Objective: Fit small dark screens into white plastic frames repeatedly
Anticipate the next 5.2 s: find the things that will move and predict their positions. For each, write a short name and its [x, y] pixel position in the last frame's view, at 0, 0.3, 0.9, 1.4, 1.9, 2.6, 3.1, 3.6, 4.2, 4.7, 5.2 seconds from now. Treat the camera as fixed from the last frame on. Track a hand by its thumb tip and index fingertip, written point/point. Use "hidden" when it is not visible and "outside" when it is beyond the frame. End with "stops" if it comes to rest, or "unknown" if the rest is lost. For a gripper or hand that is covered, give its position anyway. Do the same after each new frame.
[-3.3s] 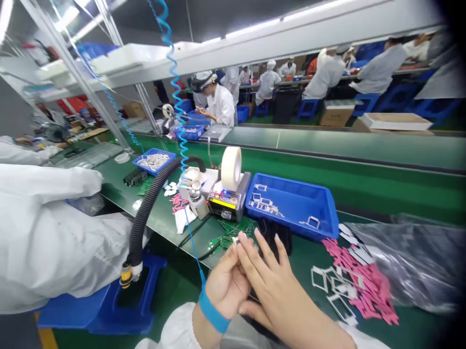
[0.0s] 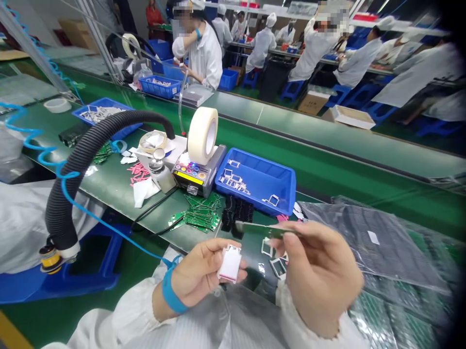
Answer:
white plastic frame with fitted screen: [230, 264] [221, 261] [230, 292] hidden hidden hidden hidden hidden hidden hidden hidden
green circuit board: [264, 231] [224, 237] [225, 274] [220, 279] [226, 240] [316, 159] [353, 213] stops
white plastic frame: hidden hidden hidden hidden hidden hidden hidden [270, 192] [192, 296] [134, 261] [67, 277]
small dark screen: hidden hidden hidden hidden hidden hidden hidden hidden hidden [252, 212] [71, 273]
left hand: [224, 257]/[238, 247] [222, 255]/[231, 244] [228, 266]/[241, 275] [213, 262]/[231, 273] [228, 252]/[235, 240] [210, 243]/[216, 242] unknown
right hand: [274, 235]/[275, 227] [240, 273]/[226, 265] [251, 254]/[250, 255] [241, 254]/[235, 263] [230, 258]/[232, 244] [311, 167]/[314, 165] [264, 198]/[267, 194] [265, 199]/[269, 202] [250, 224]/[247, 215] [257, 214]/[258, 213] [62, 268]/[67, 269]

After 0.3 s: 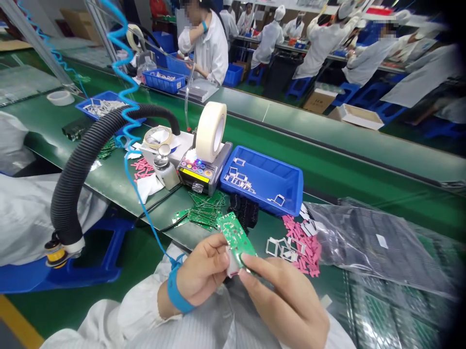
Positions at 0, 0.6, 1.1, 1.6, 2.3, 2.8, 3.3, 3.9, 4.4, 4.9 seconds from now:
white plastic frame with fitted screen: [232, 264] [240, 296] hidden hidden hidden hidden hidden hidden hidden hidden
green circuit board: [236, 239] [237, 278] [232, 284] [240, 244] [330, 159] [381, 219] stops
white plastic frame: hidden hidden hidden hidden hidden hidden [279, 192] [198, 297] [138, 258] [71, 272]
small dark screen: hidden hidden hidden hidden hidden hidden hidden hidden [258, 212] [76, 269]
left hand: [233, 257]/[241, 246] [238, 269]/[251, 278] [222, 265]/[240, 275] [237, 254]/[243, 241] [217, 243]/[222, 242] unknown
right hand: [250, 277]/[237, 268] [264, 258]/[264, 259] [252, 256]/[246, 266] [239, 260]/[241, 246] [320, 167]/[323, 165] [270, 198]/[273, 194] [273, 199]/[278, 203] [255, 224]/[253, 215] [265, 214]/[265, 214] [67, 264]/[72, 265]

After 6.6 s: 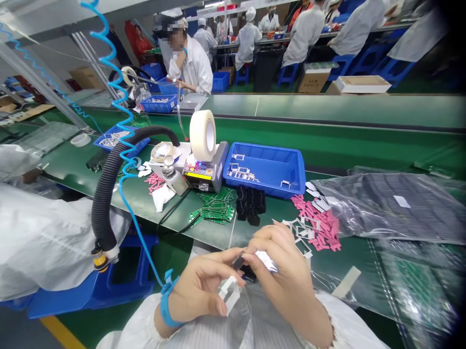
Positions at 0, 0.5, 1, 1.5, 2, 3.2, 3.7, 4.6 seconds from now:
white plastic frame: [229, 294] [221, 270] [213, 255] [217, 258] [212, 280] [207, 247] [210, 260] [218, 246]
small dark screen: [241, 262] [234, 250] [227, 242] [233, 249] [233, 260] [222, 237] [230, 251] [218, 246]
left hand: [229, 319]/[246, 284] [214, 266]/[234, 265] [203, 242]/[222, 247] [210, 246]/[230, 254] [202, 271]/[227, 279] [198, 236]/[217, 243] [202, 243]/[224, 254] [210, 243]/[225, 234]
right hand: [249, 249]/[249, 259] [248, 254]/[246, 265] [249, 252]/[246, 236] [235, 255]/[231, 243] [246, 275]/[240, 242] [254, 254]/[256, 267] [239, 260]/[234, 241] [216, 305]/[220, 235]

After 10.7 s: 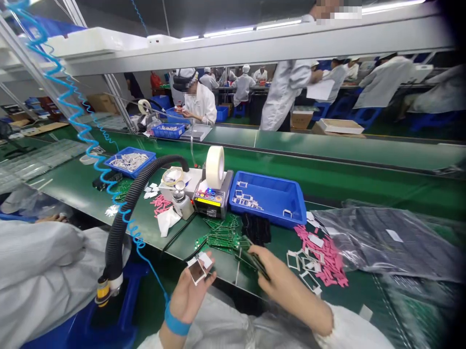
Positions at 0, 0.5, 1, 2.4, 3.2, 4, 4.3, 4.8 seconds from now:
white plastic frame: [197, 270] [200, 276] [204, 282] [240, 284] [237, 276] [237, 263] [242, 275] [247, 278]
small dark screen: [197, 270] [200, 276] [204, 282] [240, 283] [237, 276] hidden hidden hidden
small white backing sheet: [206, 260] [209, 266] [213, 271] [247, 261] [266, 265] [238, 262] [242, 273] [246, 276]
stack of green circuit boards: [253, 259] [238, 272] [225, 256] [231, 258] stops
left hand: [187, 265]/[200, 260] [191, 270]/[204, 267] [196, 276]/[208, 270] [226, 274]/[249, 274] [231, 279]/[243, 267] [235, 265]/[243, 259] [235, 263]/[247, 266] [239, 264]/[250, 269]
right hand: [266, 272]/[245, 252] [253, 276]/[231, 253] [227, 273]/[221, 257] [252, 273]/[254, 262] [266, 269]/[261, 268] [241, 277]/[238, 268] [318, 247]/[309, 244] [325, 242]/[328, 241]

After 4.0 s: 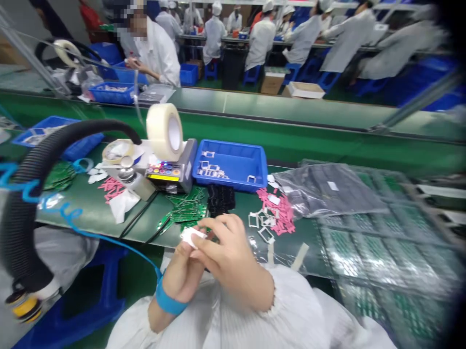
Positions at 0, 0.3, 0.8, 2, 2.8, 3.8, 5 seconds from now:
white plastic frame: [192, 238] [202, 244] [205, 248] [190, 238] [120, 265] [138, 258] [168, 243]
small dark screen: hidden hidden hidden hidden [120, 265] [138, 258] [168, 244]
small white backing sheet: [194, 236] [202, 243] [204, 246] [190, 236] hidden hidden hidden
left hand: [190, 240]/[202, 231] [194, 236]/[208, 235] [196, 237]/[210, 238] [181, 239]/[198, 222] [120, 270]/[119, 260] [133, 262]/[132, 252] [164, 247]/[169, 232]
right hand: [194, 252]/[192, 243] [274, 205]/[267, 204] [281, 199]/[284, 198] [195, 247]/[198, 235] [172, 196]/[172, 201] [153, 246]/[163, 252] [178, 233]/[178, 232]

